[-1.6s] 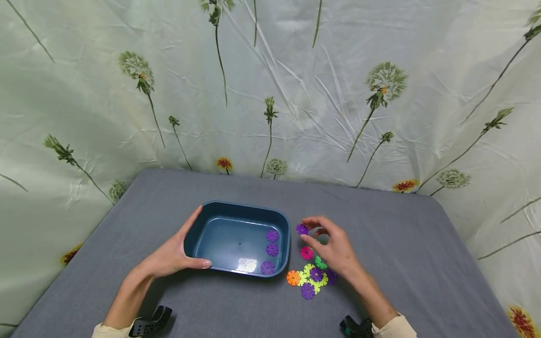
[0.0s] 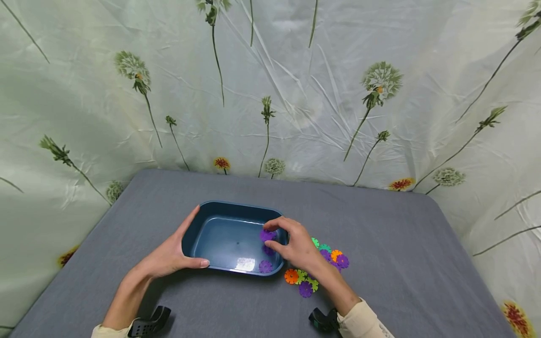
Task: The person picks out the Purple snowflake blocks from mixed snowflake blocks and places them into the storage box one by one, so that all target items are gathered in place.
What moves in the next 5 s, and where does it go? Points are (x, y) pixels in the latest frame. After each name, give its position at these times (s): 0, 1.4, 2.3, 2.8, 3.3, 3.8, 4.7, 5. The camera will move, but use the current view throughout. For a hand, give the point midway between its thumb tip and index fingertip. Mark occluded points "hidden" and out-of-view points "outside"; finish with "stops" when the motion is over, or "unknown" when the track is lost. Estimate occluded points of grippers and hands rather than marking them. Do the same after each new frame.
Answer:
purple snowflake block: (267, 236) (256, 246) stops
right hand: (261, 238) (256, 242) (294, 239) (304, 244) (311, 249) (318, 255) (319, 255) (318, 248)

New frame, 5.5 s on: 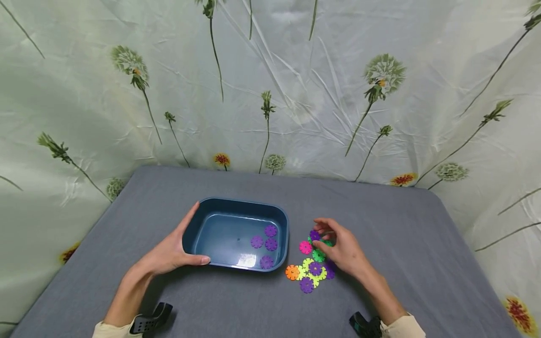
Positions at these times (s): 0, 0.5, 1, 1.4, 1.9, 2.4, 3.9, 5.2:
purple snowflake block: (315, 235) (305, 226) (294, 219) (283, 218) (273, 218) (268, 218) (258, 227) (258, 227)
right hand: (311, 234) (302, 225) (291, 218) (281, 216) (269, 218) (264, 219) (254, 221) (289, 224)

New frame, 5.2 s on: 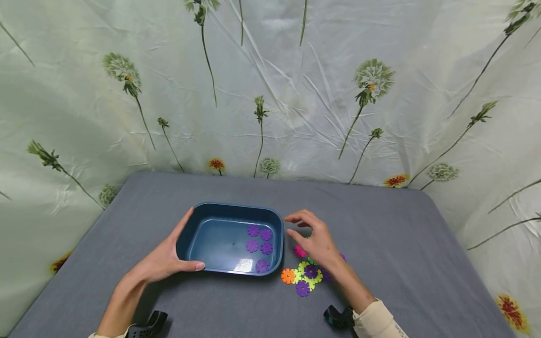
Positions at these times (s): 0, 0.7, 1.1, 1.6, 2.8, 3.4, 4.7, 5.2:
purple snowflake block: (342, 258) hidden hidden hidden (340, 258) (332, 247) (304, 235) (294, 233)
right hand: (284, 228) (299, 237) (309, 242) (322, 247) (334, 259) (327, 248) (302, 237) (291, 235)

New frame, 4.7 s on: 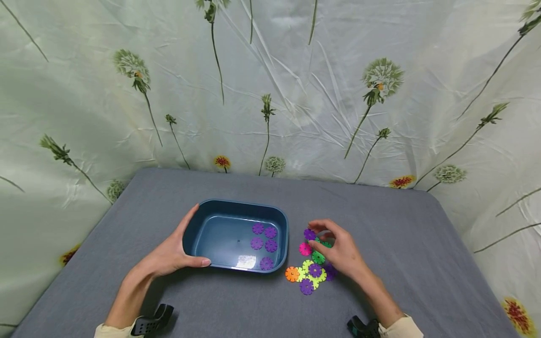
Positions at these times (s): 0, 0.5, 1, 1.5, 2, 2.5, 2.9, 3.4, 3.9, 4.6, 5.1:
purple snowflake block: (309, 234) (299, 231) (285, 232) (273, 235) (260, 243) (253, 249) (252, 253) stops
right hand: (307, 236) (296, 233) (281, 235) (269, 239) (256, 246) (249, 252) (250, 249) (267, 242) (283, 242) (302, 244) (312, 255)

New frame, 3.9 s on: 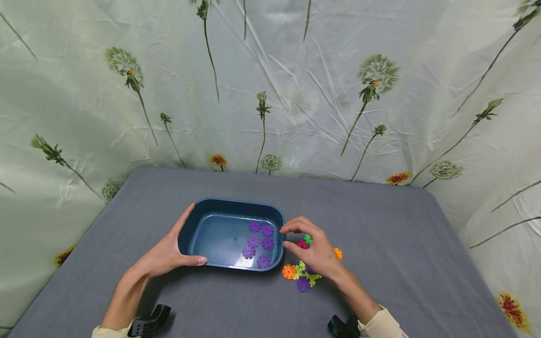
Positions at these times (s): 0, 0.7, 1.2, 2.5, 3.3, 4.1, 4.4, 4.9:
purple snowflake block: hidden hidden hidden (330, 265) (321, 249) (303, 231) (296, 226) (282, 221)
right hand: (279, 240) (298, 242) (308, 253) (324, 264) (315, 249) (299, 231) (292, 227) (278, 222)

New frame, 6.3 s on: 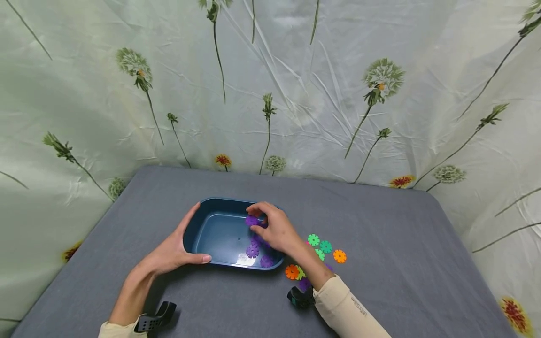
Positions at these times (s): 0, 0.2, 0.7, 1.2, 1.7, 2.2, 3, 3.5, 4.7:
right hand: (246, 221) (244, 220) (245, 219) (253, 212) (268, 213) (279, 219) (295, 232) (301, 238) (314, 261)

